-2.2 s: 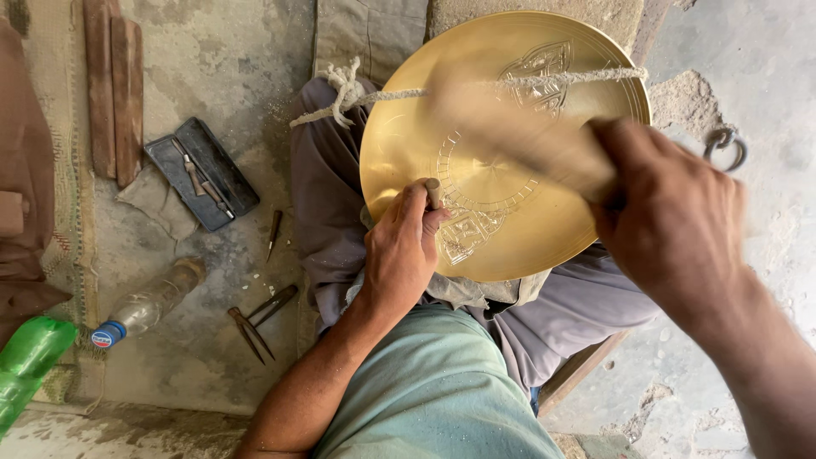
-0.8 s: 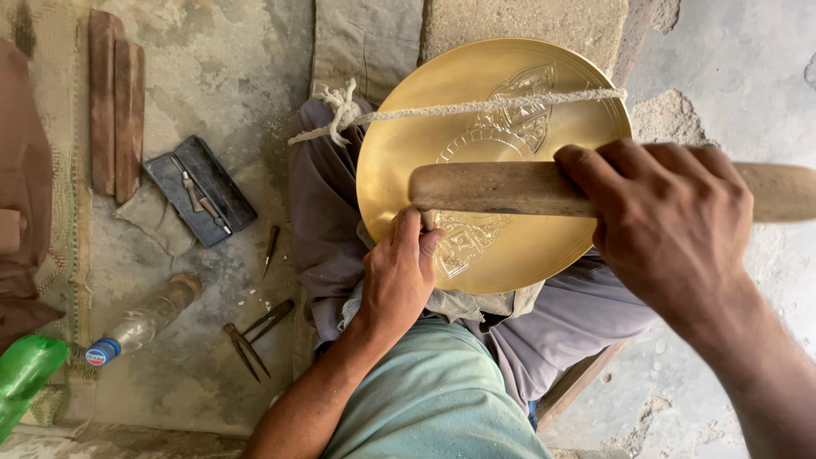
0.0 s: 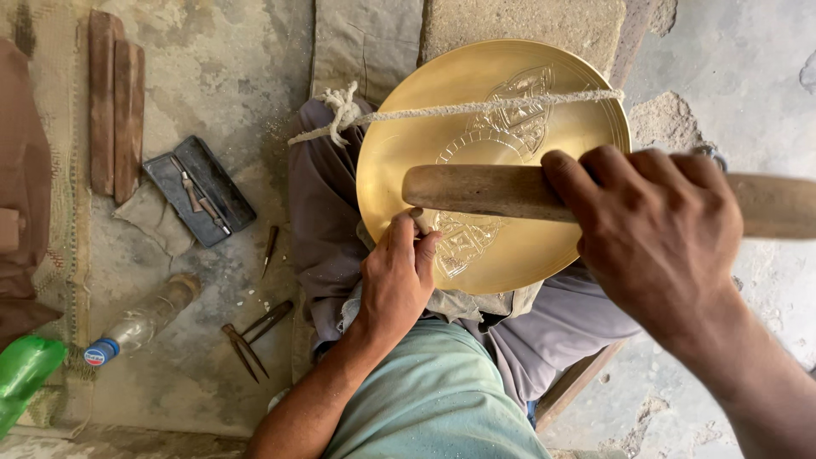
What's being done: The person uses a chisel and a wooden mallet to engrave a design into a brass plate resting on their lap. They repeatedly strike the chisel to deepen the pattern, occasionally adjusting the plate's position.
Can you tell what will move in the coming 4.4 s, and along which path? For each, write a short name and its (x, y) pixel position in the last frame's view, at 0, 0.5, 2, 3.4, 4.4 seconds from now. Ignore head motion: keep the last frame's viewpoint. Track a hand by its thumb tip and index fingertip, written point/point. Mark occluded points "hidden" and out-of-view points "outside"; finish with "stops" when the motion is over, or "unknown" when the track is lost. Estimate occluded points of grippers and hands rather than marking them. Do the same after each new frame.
wooden mallet stick: (606, 195) (602, 208) (562, 156) (598, 179) (609, 174)
left hand: (437, 234)/(418, 219) (438, 238)/(418, 229) (449, 236)/(433, 221) (454, 240)/(433, 231) (455, 240)/(432, 234)
right hand: (590, 193)/(557, 169) (584, 194)/(561, 168) (604, 198)/(590, 170) (577, 165)/(564, 151) (594, 160)/(568, 158)

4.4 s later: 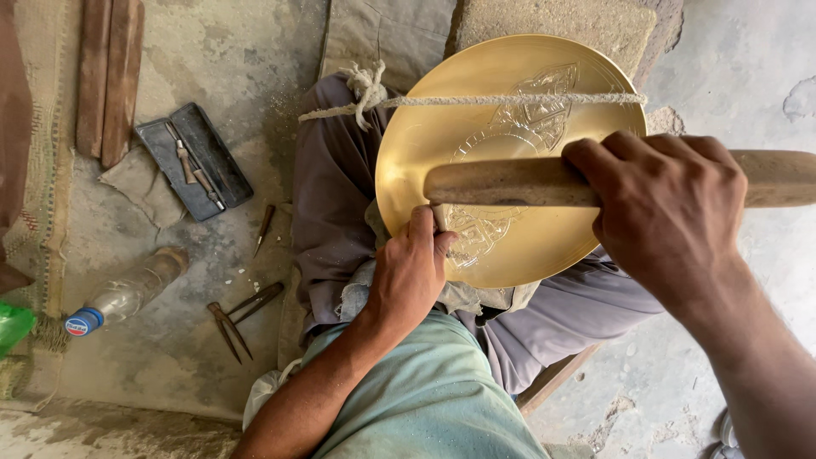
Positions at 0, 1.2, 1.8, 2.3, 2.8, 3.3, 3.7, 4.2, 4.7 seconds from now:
wooden mallet stick: (615, 181) (559, 135) (609, 181) (558, 143) (557, 137) (598, 174) (578, 172) (590, 221) (650, 309)
small engraving chisel: (440, 218) (439, 221) (442, 225) (443, 224) (445, 225) (449, 229) (451, 230) (437, 227) (333, 233)
left hand: (456, 234)/(434, 226) (456, 239)/(433, 235) (460, 240)/(436, 233) (463, 244)/(438, 235) (465, 247)/(440, 238) (466, 251)/(443, 242) (470, 251)/(444, 242) (457, 239)/(443, 226) (357, 239)/(340, 236)
right hand: (601, 166)/(576, 162) (595, 172)/(583, 148) (595, 163)/(575, 153) (593, 176)/(590, 141) (596, 157)/(582, 141) (595, 163)/(583, 148) (612, 185)/(603, 162) (637, 236)/(646, 209) (602, 299)/(602, 304)

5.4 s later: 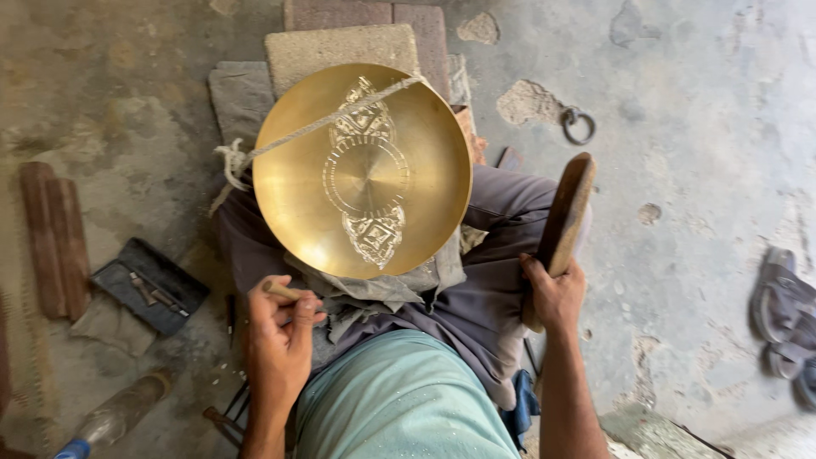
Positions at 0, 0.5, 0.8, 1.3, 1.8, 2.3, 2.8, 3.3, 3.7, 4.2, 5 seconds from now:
wooden mallet stick: (561, 236) (560, 240) (575, 224) (494, 222) (518, 212) (565, 203) (540, 194) (551, 184) (487, 223) (476, 228) (491, 217)
small engraving chisel: (288, 295) (377, 217) (415, 219) (423, 230) (430, 230) (425, 228) (429, 227) (426, 227) (421, 227) stops
left hand: (307, 299)/(289, 278) (388, 230)/(381, 203) (419, 237)/(421, 206) (416, 242)/(428, 218) (412, 238)/(432, 223) (413, 242)/(425, 219) (419, 240)/(429, 217) (410, 239)/(426, 218) (407, 241)/(424, 217) (413, 244)/(417, 219) (412, 244)/(414, 220)
right hand: (525, 253)/(534, 262) (525, 260)/(538, 260) (522, 281)/(542, 262) (481, 274)/(512, 229) (490, 272)/(514, 234) (506, 262)/(532, 237) (501, 262)/(527, 234) (504, 253)/(527, 225) (517, 257)/(521, 225) (516, 263)/(513, 227) (517, 252)/(522, 222)

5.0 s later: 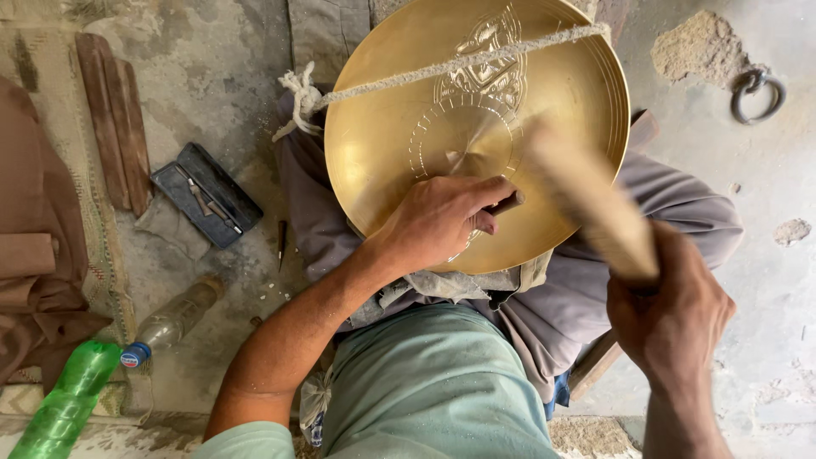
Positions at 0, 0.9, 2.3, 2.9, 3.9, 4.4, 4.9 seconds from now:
wooden mallet stick: (599, 210) (622, 221) (726, 70) (581, 120) (496, 134) (496, 120) (517, 124)
small engraving chisel: (504, 204) (497, 204) (406, 207) (421, 232) (421, 209) (430, 209) (434, 210)
left hand: (493, 221)/(504, 195) (492, 225)/(498, 196) (426, 201)/(410, 198) (434, 211)/(429, 205) (442, 210)/(436, 206) (449, 210)/(443, 212) (456, 212)/(441, 214)
right hand: (618, 262)/(641, 230) (619, 266)/(646, 237) (626, 191)/(681, 132) (531, 111)/(520, 103) (573, 86)/(538, 81) (579, 74)/(544, 66) (583, 87)/(556, 75)

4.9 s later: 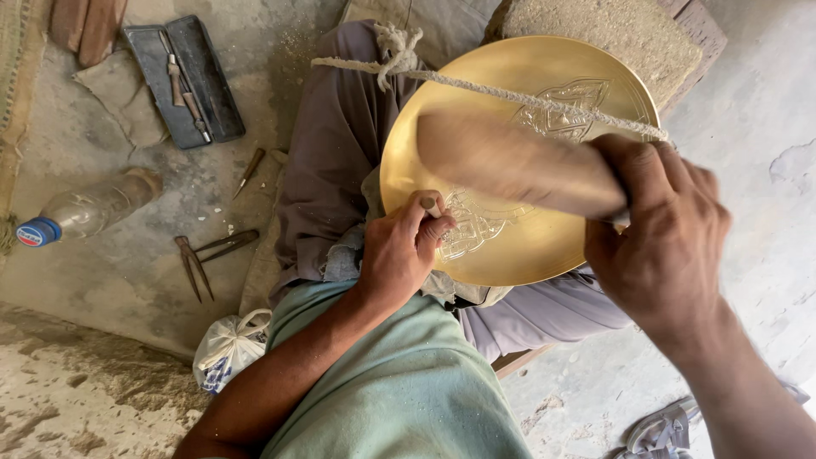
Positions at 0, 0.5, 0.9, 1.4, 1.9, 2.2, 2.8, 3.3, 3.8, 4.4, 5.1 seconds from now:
wooden mallet stick: (548, 172) (556, 154) (592, 201) (585, 204) (578, 215) (610, 210) (634, 214) (569, 182) (569, 182) (554, 140) (600, 184)
small engraving chisel: (432, 208) (435, 211) (441, 219) (441, 223) (441, 225) (412, 194) (440, 199) hidden hidden (456, 198) (455, 213)
left hand: (451, 218)/(437, 214) (453, 222)/(440, 213) (461, 225)/(444, 220) (461, 228)/(446, 219) (464, 228)/(449, 215) (435, 202)/(423, 195) (467, 201)/(450, 197) (467, 202)/(462, 195) (472, 199)/(469, 201) (471, 203)/(465, 198) (478, 210)/(471, 208)
right hand: (613, 169)/(600, 150) (603, 195)/(614, 147) (628, 193)/(615, 173) (630, 210)/(617, 175) (629, 229)/(619, 198) (639, 253)/(664, 222) (677, 220)/(683, 199) (608, 181)/(590, 153) (615, 171)/(593, 157) (604, 174)/(610, 159) (613, 174)/(614, 160)

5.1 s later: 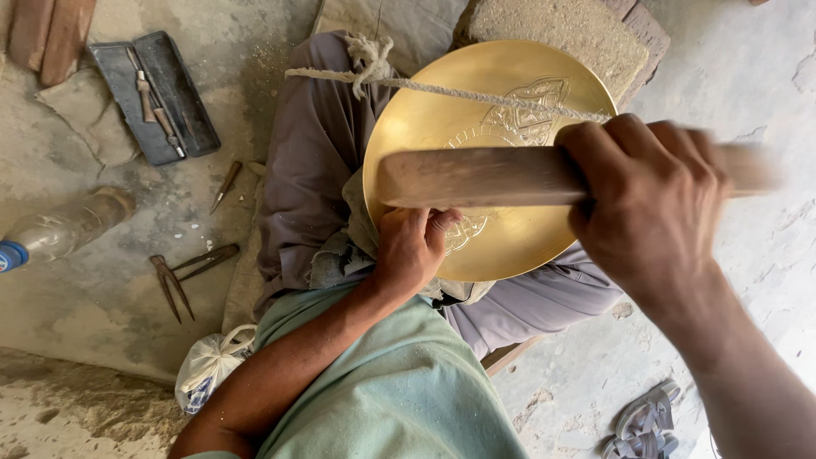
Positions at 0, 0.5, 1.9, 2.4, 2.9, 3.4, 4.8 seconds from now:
wooden mallet stick: (567, 175) (543, 178) (559, 145) (541, 188) (556, 215) (615, 262) (548, 233)
small engraving chisel: (435, 213) (439, 214) (440, 217) (441, 220) (452, 203) (465, 184) (476, 212)
round engraved brass plate: (491, 161) (491, 161) (491, 161) (491, 161) (491, 161) (484, 164) (464, 163)
left hand: (457, 209)/(449, 208) (457, 215)/(453, 214) (457, 222)/(449, 215) (459, 226)/(450, 221) (457, 232)/(457, 227) (468, 201)/(473, 180) (462, 218)/(481, 207)
right hand: (579, 165)/(579, 152) (598, 167)/(584, 149) (584, 172)/(603, 170) (599, 171)/(614, 193) (592, 193)/(592, 191) (557, 298)/(578, 310) (505, 291)/(547, 280)

